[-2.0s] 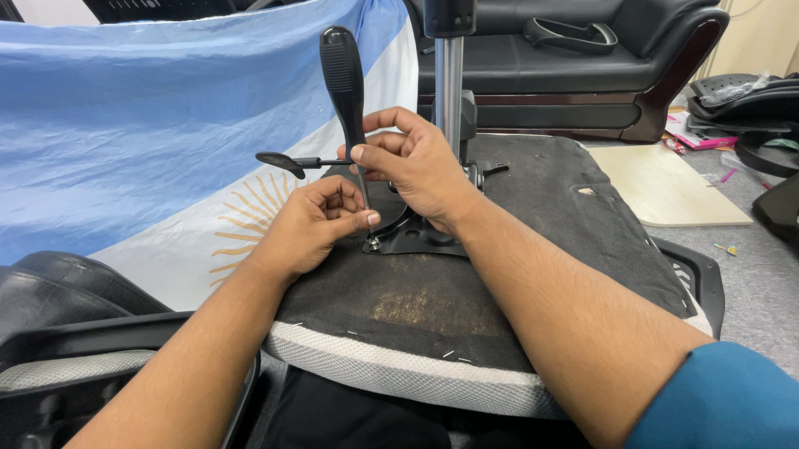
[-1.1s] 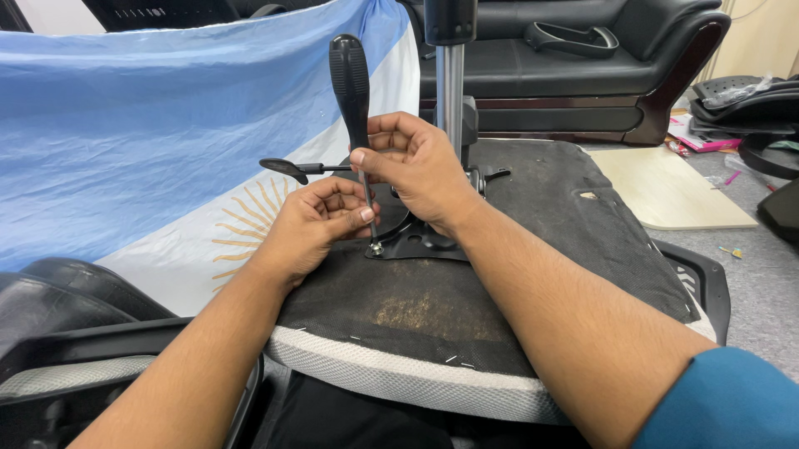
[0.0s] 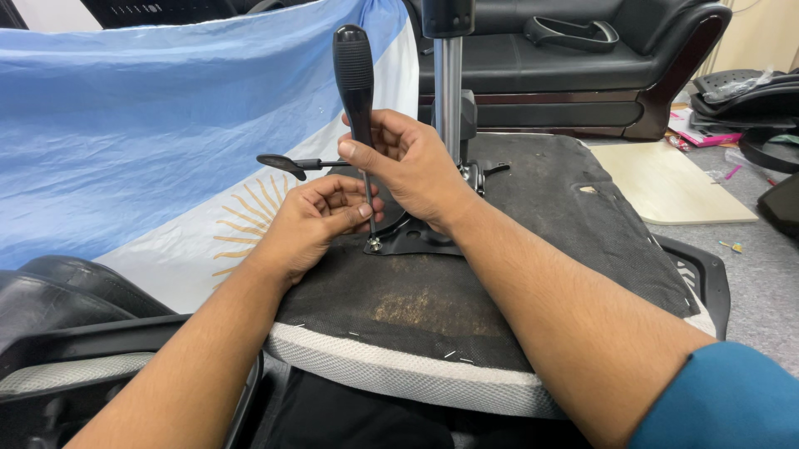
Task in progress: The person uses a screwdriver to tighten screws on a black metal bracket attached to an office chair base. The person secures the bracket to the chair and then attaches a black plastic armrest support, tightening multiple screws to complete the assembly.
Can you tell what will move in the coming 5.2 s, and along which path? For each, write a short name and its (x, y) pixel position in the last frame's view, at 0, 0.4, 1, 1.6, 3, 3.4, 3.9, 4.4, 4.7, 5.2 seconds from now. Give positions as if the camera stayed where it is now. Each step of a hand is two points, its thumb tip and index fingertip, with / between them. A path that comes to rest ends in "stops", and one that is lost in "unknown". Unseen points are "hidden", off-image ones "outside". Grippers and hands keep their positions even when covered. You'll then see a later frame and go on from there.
left hand: (367, 208)/(374, 194) (368, 208)/(368, 194) (366, 202)/(373, 184) (365, 207)/(369, 175) (365, 196)/(365, 186) (362, 195)/(366, 182) stops
right hand: (345, 149)/(346, 130) (347, 154)/(351, 114) (354, 138)/(359, 101) (363, 141)/(361, 109) (348, 149)/(354, 121) (351, 142)/(361, 99) (344, 151)/(374, 86) (360, 144)/(371, 95) (343, 156)/(362, 102) (356, 143)/(360, 124)

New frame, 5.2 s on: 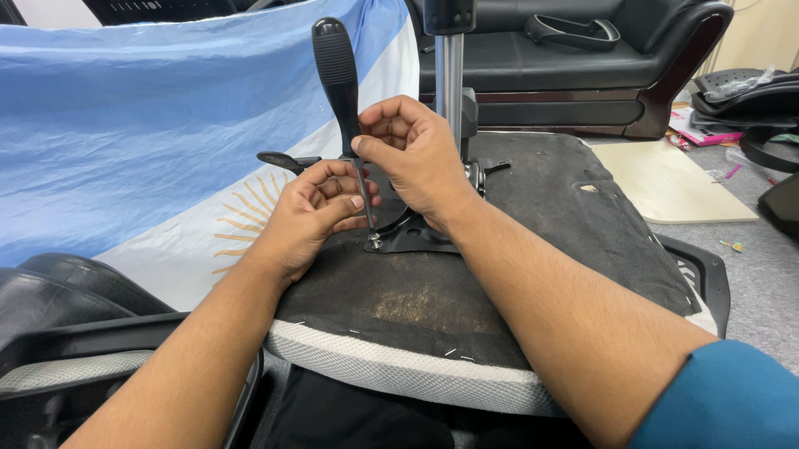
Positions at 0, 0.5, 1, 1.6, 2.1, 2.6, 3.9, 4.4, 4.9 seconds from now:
black-handled screwdriver: (348, 121) (351, 122) (340, 124) (351, 121) (347, 121) (352, 119) (402, 97) (397, 111) (383, 143)
small silver screw: (376, 241) (376, 241) (376, 241) (376, 241) (376, 241) (373, 240) (376, 220) (368, 213) (357, 193)
left hand: (360, 197)/(361, 178) (365, 200)/(363, 183) (365, 200)/(360, 180) (365, 202)/(360, 187) (365, 206)/(364, 187) (362, 227)/(371, 212) (381, 232)/(379, 210) (371, 216)/(373, 200) (363, 203)/(355, 178)
right hand: (355, 140)/(359, 121) (344, 152)/(353, 122) (337, 158)/(343, 128) (339, 159)/(343, 127) (358, 144)/(342, 115) (340, 150)/(340, 124) (381, 108)/(390, 99) (379, 114)/(386, 115) (376, 128)/(370, 151)

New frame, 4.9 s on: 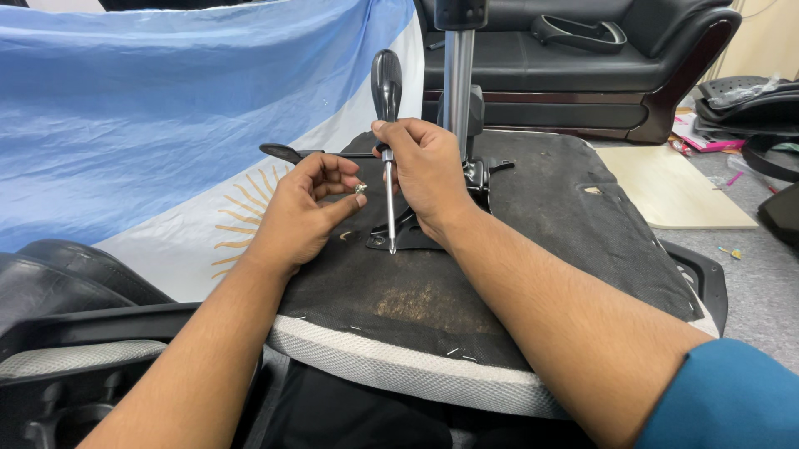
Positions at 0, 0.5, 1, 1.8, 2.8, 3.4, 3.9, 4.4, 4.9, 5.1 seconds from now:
black-handled screwdriver: (387, 140) (353, 165) (341, 182) (344, 181) (402, 137) (477, 119) (490, 123) (491, 128) (494, 129) (486, 131)
small silver screw: (360, 190) (315, 186) (199, 357) hidden hidden hidden hidden hidden hidden hidden
left hand: (364, 199)/(357, 174) (306, 173)/(312, 187) (219, 359)/(208, 364) (181, 434)/(160, 431) (404, 210)/(414, 187) (474, 197)/(482, 180) (477, 220)/(489, 206) (476, 225)/(485, 216) stops
right hand: (380, 124)/(374, 148) (342, 151)/(338, 169) (328, 169)/(327, 186) (330, 170)/(328, 186) (395, 129)/(387, 144) (468, 103)/(463, 107) (484, 124)/(478, 116) (489, 129)/(474, 123) (497, 128)/(476, 116) (480, 135)/(468, 124)

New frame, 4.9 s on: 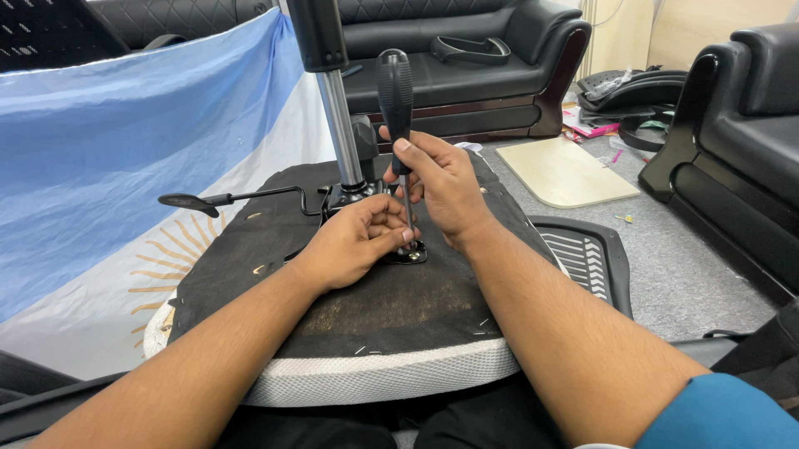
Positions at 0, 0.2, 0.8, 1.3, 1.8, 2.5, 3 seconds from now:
left hand: (407, 234)/(409, 226) (406, 233)/(413, 223) (411, 226)/(425, 214) (413, 227)/(421, 219) (410, 229)/(423, 213) (412, 229)/(412, 219) (405, 220)/(399, 204)
right hand: (401, 143)/(383, 134) (387, 151)/(377, 142) (384, 161)/(391, 153) (399, 157)/(388, 145) (392, 156)/(389, 135) (388, 167)/(396, 139) (395, 154)/(399, 148)

